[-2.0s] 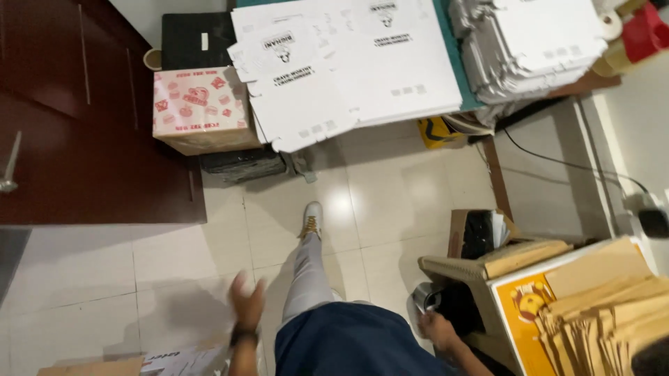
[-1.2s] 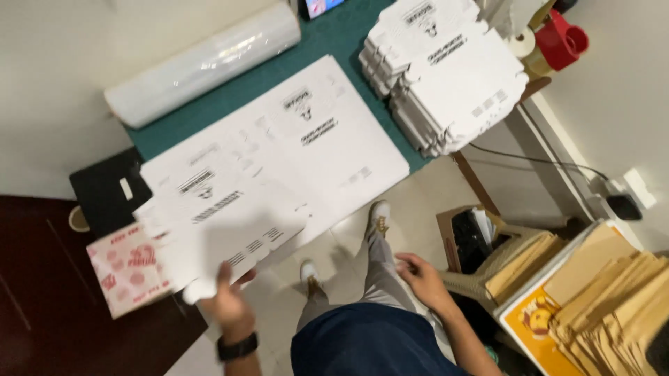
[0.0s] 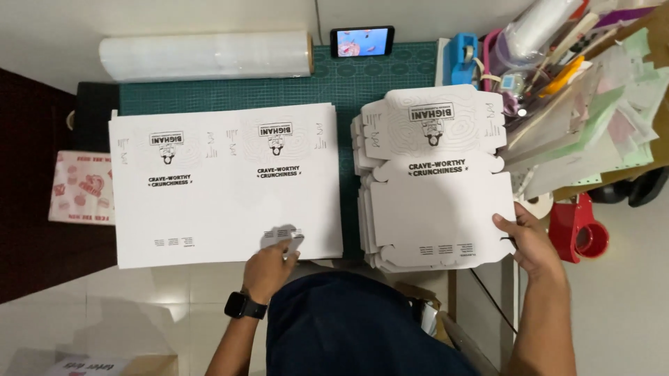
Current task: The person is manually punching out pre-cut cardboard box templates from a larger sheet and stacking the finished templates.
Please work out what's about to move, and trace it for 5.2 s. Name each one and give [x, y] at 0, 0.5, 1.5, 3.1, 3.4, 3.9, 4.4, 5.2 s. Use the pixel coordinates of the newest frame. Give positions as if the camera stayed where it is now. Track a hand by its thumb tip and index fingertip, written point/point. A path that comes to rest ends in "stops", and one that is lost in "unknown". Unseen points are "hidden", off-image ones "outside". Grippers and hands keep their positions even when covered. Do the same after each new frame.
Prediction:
white die-cut box templates: [440, 180] [438, 183] [362, 183] stops
bunch of large printed cardboard sheets: [226, 184] [226, 184] [220, 182] [231, 180] [231, 181] [181, 185] [198, 169] [226, 182]
left hand: [299, 253]/[298, 238] [279, 264]/[281, 250] [121, 252]/[121, 248] [122, 263]/[119, 244] [122, 255]/[123, 246] [131, 173]/[129, 171] [53, 171]/[52, 164] [117, 233]/[115, 231]
right hand: [493, 216]/[494, 200] [490, 222]/[492, 207] [313, 253]/[343, 242] [338, 251]/[351, 235] [327, 252]/[348, 238] [292, 211]/[297, 202] [320, 183]/[324, 175] [315, 227]/[344, 218]

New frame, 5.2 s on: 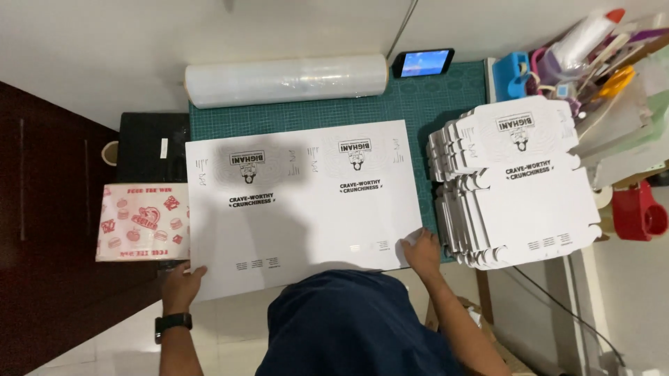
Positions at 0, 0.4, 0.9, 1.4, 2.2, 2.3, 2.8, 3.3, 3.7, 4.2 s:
left hand: [204, 267]/[193, 266] [213, 271]/[193, 267] [208, 268]/[193, 266] [205, 268]/[189, 265] [203, 266]/[188, 263] [203, 265]/[188, 262] [212, 269]/[198, 269] [209, 268]/[195, 269] [204, 264]/[186, 266] [196, 247]/[197, 248]

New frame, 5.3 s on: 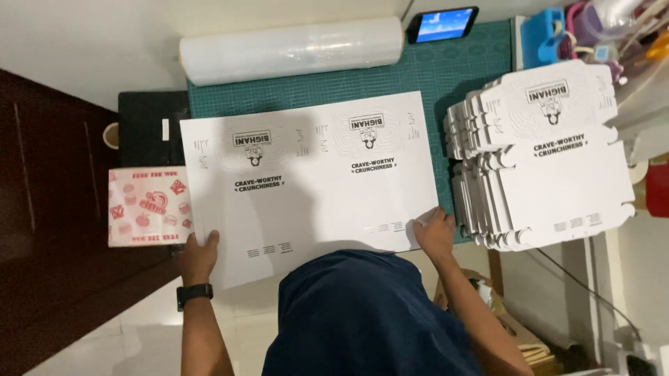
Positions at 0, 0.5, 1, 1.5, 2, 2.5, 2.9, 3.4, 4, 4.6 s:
bunch of large printed cardboard sheets: [316, 183] [317, 182] [317, 182] [319, 180] [319, 181] [328, 200] [320, 215] [309, 210] [334, 263] [330, 241]
left hand: [217, 229]/[198, 233] [220, 229]/[200, 233] [209, 226]/[190, 224] [221, 212]/[204, 213] [214, 204]/[204, 209] [244, 302]/[230, 312] [235, 331]/[230, 339] [183, 285]/[171, 277] [174, 280]/[164, 262] [191, 271]/[180, 264]
right hand: [416, 224]/[440, 210] [418, 224]/[441, 211] [418, 224]/[441, 210] [418, 224]/[440, 211] [418, 225]/[440, 211] [424, 172]/[449, 160] [418, 149]/[417, 142] [468, 199]/[484, 185] [477, 235]/[499, 191] [470, 221]/[486, 190]

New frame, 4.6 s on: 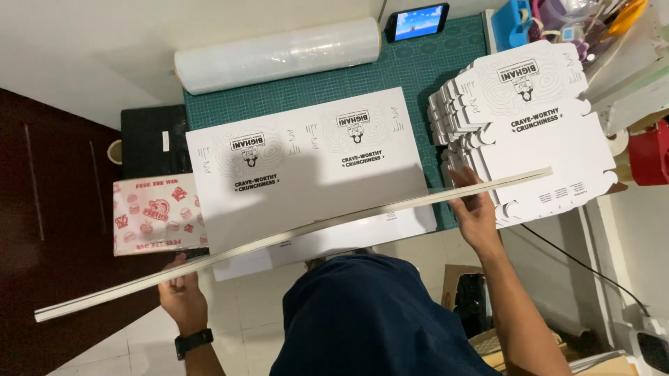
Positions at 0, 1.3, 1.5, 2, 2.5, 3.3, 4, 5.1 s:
bunch of large printed cardboard sheets: [319, 228] [290, 198] [289, 202] [286, 199] [285, 198] [287, 204] [288, 197] [295, 195]
left hand: [189, 268]/[179, 261] [181, 242]/[171, 239] [188, 232]/[175, 235] [288, 275]/[290, 281] [344, 247]/[335, 253] [334, 254]/[322, 256] [375, 247]/[363, 249] [399, 247]/[395, 185]
right hand: [450, 198]/[462, 168] [395, 180]/[398, 176] [398, 183]/[405, 184] [386, 188]/[395, 190] [396, 193]/[410, 172] [347, 256]/[322, 210] [411, 243]/[419, 242] [414, 240]/[399, 251]

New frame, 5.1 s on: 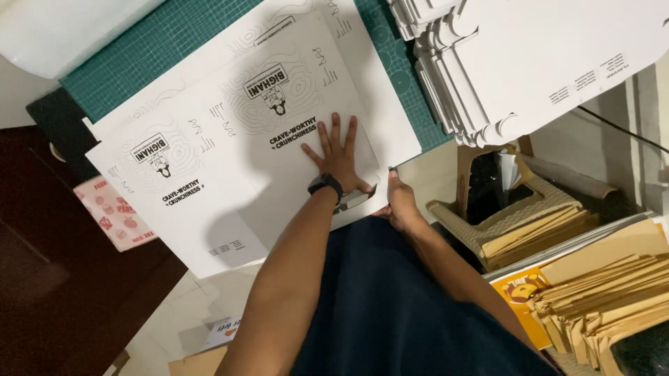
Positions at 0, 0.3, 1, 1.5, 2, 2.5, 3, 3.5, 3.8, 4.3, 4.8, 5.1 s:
bunch of large printed cardboard sheets: [238, 167] [237, 166] [233, 161] [228, 165] [229, 167] [230, 167] [225, 164] [230, 163] [232, 167] stops
left hand: [373, 193]/[353, 119] [367, 191]/[350, 119] [362, 173]/[353, 113] [326, 127]/[302, 94] [316, 69]/[244, 60] [316, 64]/[242, 60] [297, 69]/[243, 67] [313, 79]/[249, 63] [336, 102]/[263, 84] stops
right hand: [394, 173]/[381, 185] [394, 173]/[380, 185] [359, 170]/[375, 175] [336, 80]/[350, 78] [330, 69]/[340, 65] [322, 56]/[334, 50] [287, 76]/[296, 72] [342, 93]/[349, 80] [346, 98]/[353, 89] [350, 99]/[357, 92] [349, 110]/[358, 103] [350, 110]/[355, 104]

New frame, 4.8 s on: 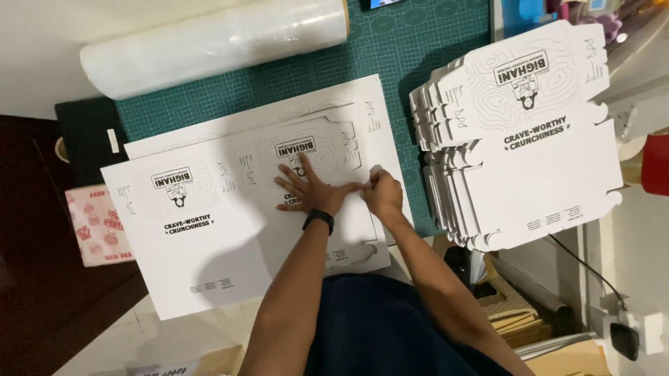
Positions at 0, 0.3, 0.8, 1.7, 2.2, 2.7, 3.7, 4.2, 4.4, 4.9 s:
bunch of large printed cardboard sheets: [249, 215] [247, 215] [247, 219] [250, 212] [246, 210] [235, 218] [246, 212] [235, 222] [230, 216] [223, 213]
left hand: [362, 184]/[299, 155] [361, 183]/[299, 153] [361, 203]/[316, 156] [362, 205]/[314, 153] [353, 204]/[316, 152] [341, 203]/[312, 161] [260, 150]/[248, 135] [244, 160]/[238, 145] [248, 168]/[238, 158] [240, 163]/[228, 156]
right hand: [363, 188]/[371, 184] [364, 188]/[369, 184] [357, 193]/[366, 192] [367, 177]/[369, 181] [363, 180]/[372, 177] [316, 210]/[318, 183] [340, 224]/[355, 205] [249, 177]/[259, 198] [252, 173]/[260, 193] [253, 193]/[261, 209]

